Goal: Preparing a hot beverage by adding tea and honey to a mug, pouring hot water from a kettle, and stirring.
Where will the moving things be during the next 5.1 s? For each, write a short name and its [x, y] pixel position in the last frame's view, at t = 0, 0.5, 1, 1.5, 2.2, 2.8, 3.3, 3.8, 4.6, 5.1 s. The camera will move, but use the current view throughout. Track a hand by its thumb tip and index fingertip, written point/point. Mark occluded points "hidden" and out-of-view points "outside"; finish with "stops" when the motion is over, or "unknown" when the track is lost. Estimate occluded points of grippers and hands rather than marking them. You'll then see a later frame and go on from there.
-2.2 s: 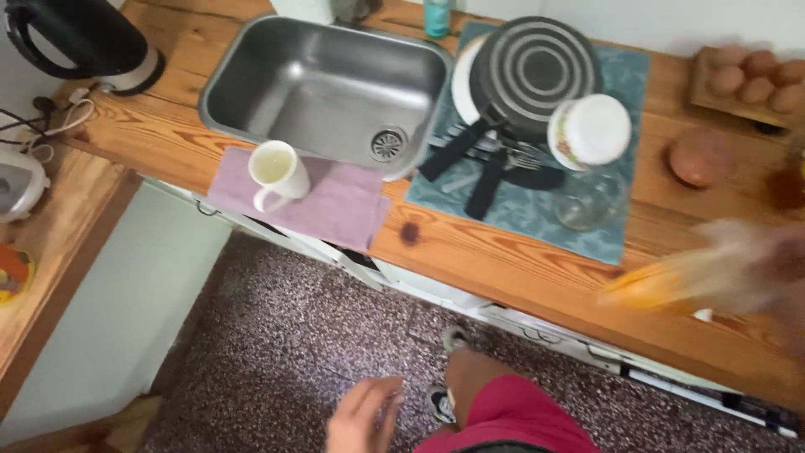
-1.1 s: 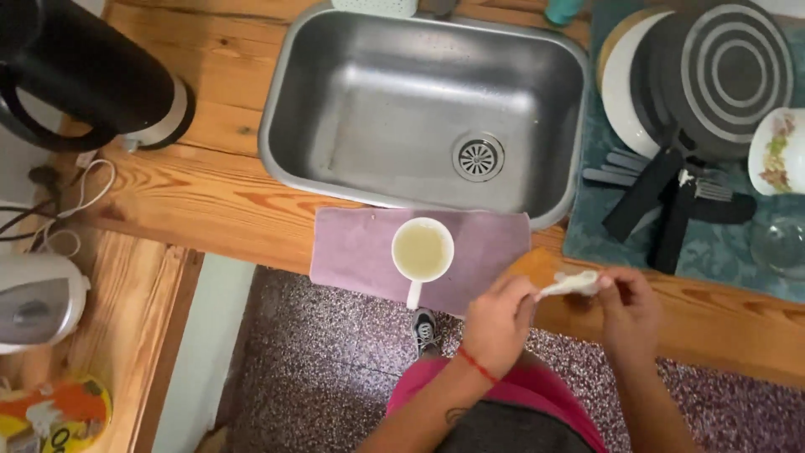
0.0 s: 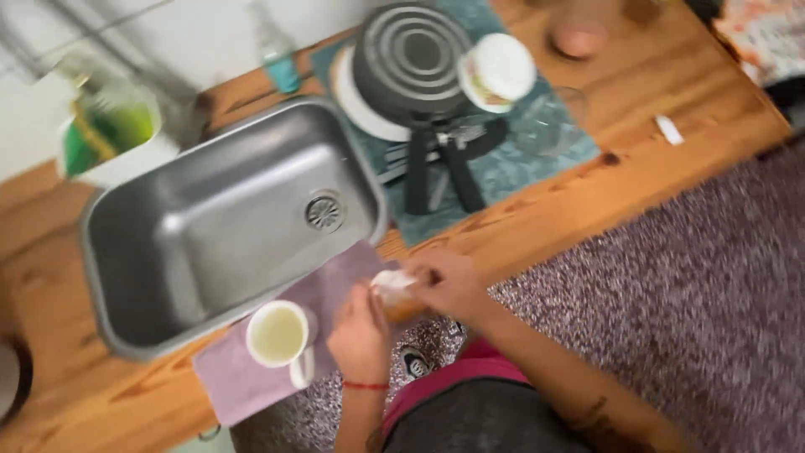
clear plastic bag of orange powder: [398, 293] [383, 294] [363, 287] [385, 265] [385, 285] stops
wooden cutlery drawer with white front: hidden hidden hidden hidden hidden hidden [663, 238] [674, 275] [672, 245] [672, 245]
left hand: [376, 295]/[369, 294] [369, 297]/[364, 303] [342, 310]/[346, 300] [406, 288]/[393, 277] [335, 307]/[323, 290] [474, 419]/[468, 393] unknown
right hand: [410, 281]/[403, 268] [409, 282]/[405, 281] [405, 248]/[397, 223] [399, 278]/[396, 225] [554, 277]/[548, 277] [623, 229]/[637, 229] [651, 271]/[650, 270] [692, 343]/[700, 338] [586, 260]/[581, 264] [620, 259]/[601, 248]

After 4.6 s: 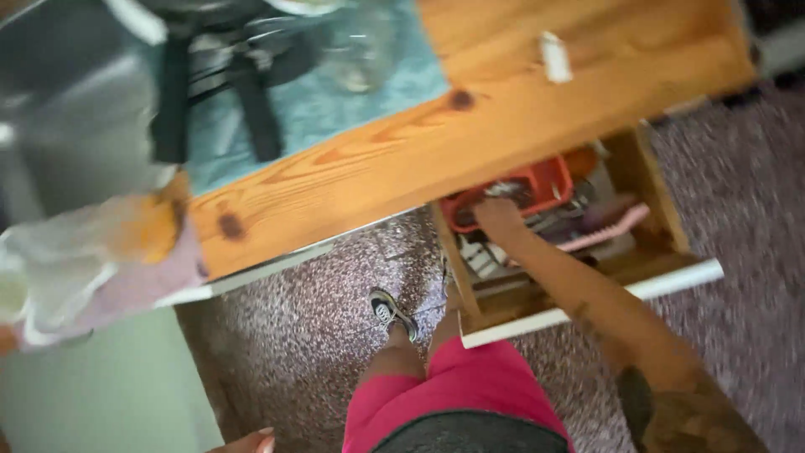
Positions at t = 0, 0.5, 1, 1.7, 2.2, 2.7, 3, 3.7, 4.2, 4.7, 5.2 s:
clear plastic bag of orange powder: [94, 255] [94, 255] [94, 255] [97, 247] [62, 249] [109, 246] [121, 238] [96, 244] [80, 241] [102, 235] [106, 235]
teaspoon with gray handle: hidden hidden [177, 290] [138, 254] [146, 244] [131, 252] [136, 252] [141, 244] [149, 237] [139, 240] [169, 234]
right hand: [485, 211]/[481, 215] [488, 224]/[468, 209] [190, 283]/[203, 270] [129, 254]/[133, 249] [158, 237]/[161, 234] [131, 260]/[128, 247] [126, 251]/[123, 246] [150, 235]/[152, 229] [160, 232]/[166, 227] [147, 233]/[157, 227] [184, 227]/[188, 223]

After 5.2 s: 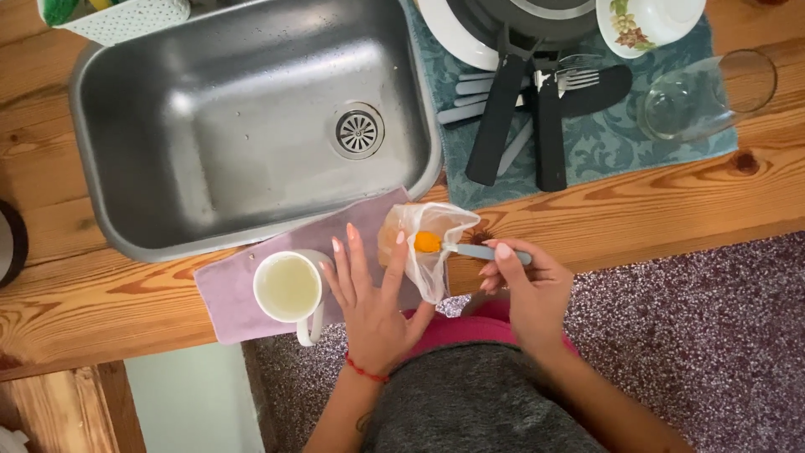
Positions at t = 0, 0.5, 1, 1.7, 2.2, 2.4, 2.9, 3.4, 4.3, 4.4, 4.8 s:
clear plastic bag of orange powder: [424, 244] [427, 240] [428, 242] [421, 249] [391, 255] stops
teaspoon with gray handle: [470, 250] [466, 255] [472, 247] [481, 257] [365, 308] [314, 294] [286, 281] [276, 284] [280, 289] [269, 286] [264, 303]
left hand: [437, 288]/[404, 237] [450, 294]/[420, 239] [435, 288]/[397, 244] [414, 308]/[398, 299] [314, 358]/[233, 347] [295, 361]/[225, 341] [295, 339]/[226, 281] [298, 325]/[229, 273] [180, 329]/[166, 293] [149, 321]/[131, 296] [143, 305]/[112, 293]
right hand: [499, 248]/[491, 242] [490, 252]/[485, 244] [503, 245]/[495, 237] [517, 255]/[505, 248] [402, 302]/[394, 294] [338, 301]/[336, 283] [291, 286]/[288, 274] [275, 284]/[268, 276] [285, 290]/[280, 284] [273, 287]/[268, 281] [268, 300]/[263, 298]

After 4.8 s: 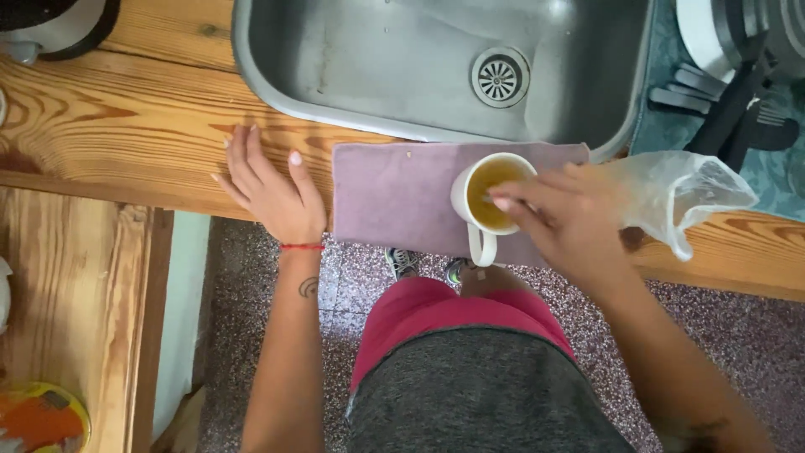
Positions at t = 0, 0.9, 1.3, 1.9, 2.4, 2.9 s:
teaspoon with gray handle: [493, 199] [511, 182] [509, 178] [512, 188] [497, 184] [505, 204]
left hand: [296, 154]/[256, 125] [298, 153]/[273, 132] [300, 153]/[276, 134] [295, 155]/[281, 138] stops
right hand: [502, 196]/[496, 192] [517, 188]/[514, 182] [515, 184]/[513, 175] [514, 187]/[529, 183] [496, 187]/[505, 184] [513, 201]/[515, 195]

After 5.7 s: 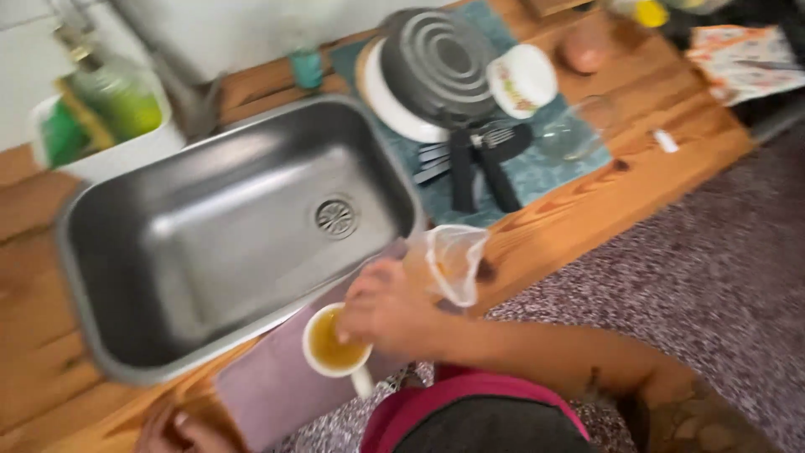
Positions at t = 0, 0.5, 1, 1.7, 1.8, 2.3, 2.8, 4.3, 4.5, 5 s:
teaspoon with gray handle: hidden hidden [344, 357] [337, 351] [351, 352] [347, 328] [339, 326] [349, 333] [340, 335] [371, 317]
left hand: [179, 414]/[190, 399] [169, 425]/[160, 411] [181, 416]/[167, 416] [169, 425]/[160, 417] [170, 425]/[161, 417] [171, 424]/[163, 414] [173, 423]/[163, 413] [300, 396]/[247, 376] [282, 402]/[220, 387] outside
right hand: [348, 324]/[339, 331] [315, 342]/[320, 342] [354, 357]/[349, 352] [349, 349]/[347, 337] [369, 343]/[372, 338] [354, 326]/[356, 316] [339, 323]/[338, 312] [352, 328]/[356, 326] [346, 339]/[340, 331] [383, 318]/[371, 308]

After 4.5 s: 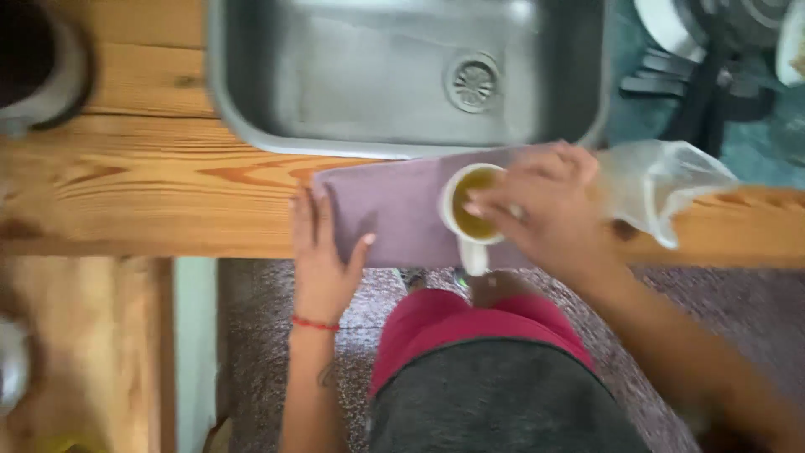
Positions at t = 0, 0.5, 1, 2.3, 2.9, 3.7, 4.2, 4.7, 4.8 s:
teaspoon with gray handle: [473, 206] [502, 207] [499, 182] hidden [478, 197] [451, 209] [475, 207] [465, 203] [462, 203]
black electric kettle: [38, 60] [38, 60] [38, 60] [38, 60] [38, 60] [76, 15] outside outside outside
left hand: [370, 237]/[321, 190] outside [185, 55]/[81, 6] outside outside unknown
right hand: [477, 214]/[475, 203] [514, 214]/[508, 198] [500, 183]/[504, 167] [526, 173]/[529, 172] [481, 204]/[486, 193] [443, 219]/[450, 211] [482, 220]/[485, 206] [465, 212]/[468, 203] [468, 206]/[470, 210]

